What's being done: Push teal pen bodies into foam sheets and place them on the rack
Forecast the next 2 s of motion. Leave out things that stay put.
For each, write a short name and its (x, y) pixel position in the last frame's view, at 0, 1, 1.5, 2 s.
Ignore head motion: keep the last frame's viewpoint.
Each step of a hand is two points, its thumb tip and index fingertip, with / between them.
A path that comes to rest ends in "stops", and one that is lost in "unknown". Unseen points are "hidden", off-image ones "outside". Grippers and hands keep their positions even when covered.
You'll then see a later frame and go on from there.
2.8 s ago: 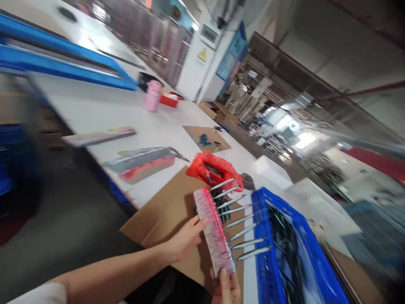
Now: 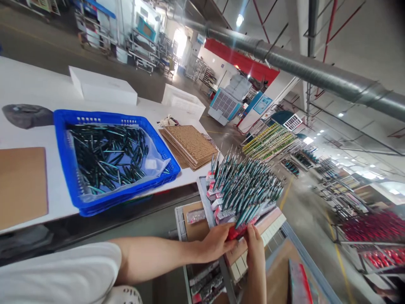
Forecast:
left hand: (237, 243)/(240, 230) (211, 249)/(220, 233) (213, 245)/(220, 234) (201, 237)/(213, 231)

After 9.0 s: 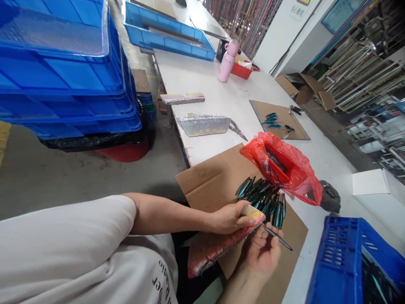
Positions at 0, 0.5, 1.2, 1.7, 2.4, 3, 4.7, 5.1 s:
teal pen body: (278, 238) (284, 247) (283, 232) (279, 222) (282, 234) (282, 236) (280, 238) (279, 238)
teal pen body: hidden hidden hidden (270, 236) (274, 244) (272, 242) hidden (270, 242)
left hand: (255, 222)/(254, 211) (255, 223)/(252, 211) (251, 212)/(249, 204) (248, 207)/(247, 202) (252, 214)/(249, 201) (253, 217)/(251, 202) (254, 222)/(250, 200) (254, 223)/(251, 200)
right hand: (274, 236)/(279, 233) (273, 237)/(282, 237) (280, 248)/(286, 243) (267, 246)/(272, 244) (261, 234)/(264, 230) (262, 234)/(264, 230) unknown

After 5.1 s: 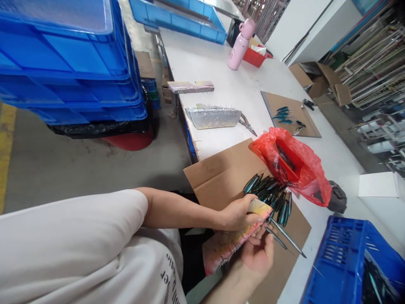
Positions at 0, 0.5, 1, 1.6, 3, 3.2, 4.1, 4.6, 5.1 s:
yellow and pink foam sheet: (236, 237) (235, 237) (233, 237) (233, 237) (230, 215) (233, 217) stops
teal pen body: (288, 237) (287, 236) (288, 239) (290, 241) (278, 199) (280, 203) (279, 210) stops
teal pen body: (277, 239) (289, 250) (284, 246) (289, 250) (274, 207) (277, 212) (276, 220) stops
teal pen body: hidden hidden hidden hidden (285, 245) (284, 261) (267, 233) (272, 232) (267, 235)
left hand: (263, 221)/(259, 198) (263, 220)/(259, 199) (257, 212)/(259, 201) (257, 218)/(258, 197) (250, 188)/(248, 182) (254, 193)/(252, 187) (249, 212)/(254, 188) stops
right hand: (269, 233)/(271, 229) (269, 232)/(274, 232) (267, 231)/(272, 231) (268, 233)/(274, 232) (280, 254)/(285, 252) (274, 252)/(278, 251) (261, 227)/(265, 223) (261, 228)/(263, 224) (262, 223)/(256, 218)

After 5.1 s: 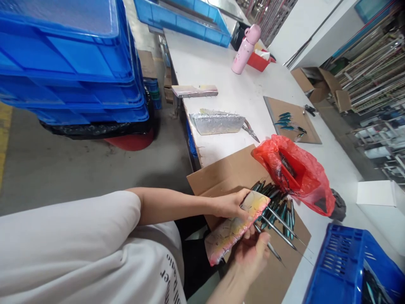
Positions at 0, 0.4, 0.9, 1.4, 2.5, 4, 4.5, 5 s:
yellow and pink foam sheet: (237, 228) (238, 227) (238, 227) (237, 226) (236, 226) (237, 220) stops
teal pen body: (283, 224) (284, 224) (283, 224) (282, 223) (281, 220) (286, 209) stops
teal pen body: (279, 233) (280, 234) (280, 234) (279, 234) (278, 232) (281, 218) stops
teal pen body: (270, 246) (269, 242) (267, 239) (266, 237) (272, 243) (275, 231) stops
teal pen body: hidden hidden hidden hidden hidden (300, 290) (274, 251) (267, 238)
left hand: (254, 223)/(256, 197) (253, 224)/(258, 198) (252, 223)/(258, 198) (252, 223)/(258, 199) (252, 222)/(256, 199) (252, 213)/(256, 199) (250, 222)/(260, 201) (252, 222)/(258, 199)
right hand: (265, 234)/(259, 228) (266, 232)/(261, 227) (266, 231)/(261, 225) (266, 230)/(261, 226) (262, 228)/(260, 228) (283, 276)/(285, 277) (263, 242)/(265, 238) (259, 232)/(261, 227)

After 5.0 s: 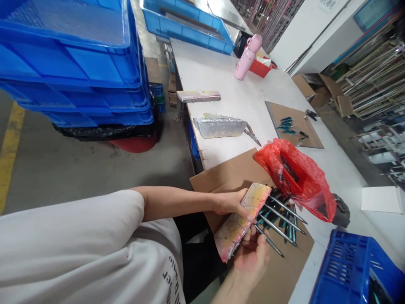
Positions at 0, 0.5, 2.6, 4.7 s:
yellow and pink foam sheet: (242, 221) (242, 220) (241, 214) (247, 210)
teal pen body: (288, 209) (287, 209) (279, 190) (290, 189)
teal pen body: (285, 219) (284, 218) (277, 196) (289, 199)
teal pen body: (278, 231) (277, 230) (275, 208) (285, 212)
teal pen body: (269, 241) (266, 238) (271, 220) (281, 224)
left hand: (254, 224)/(260, 202) (252, 225)/(259, 201) (254, 205)/(258, 197) (249, 219)/(255, 210)
right hand: (261, 235)/(263, 230) (260, 233)/(259, 228) (291, 263)/(296, 268) unknown

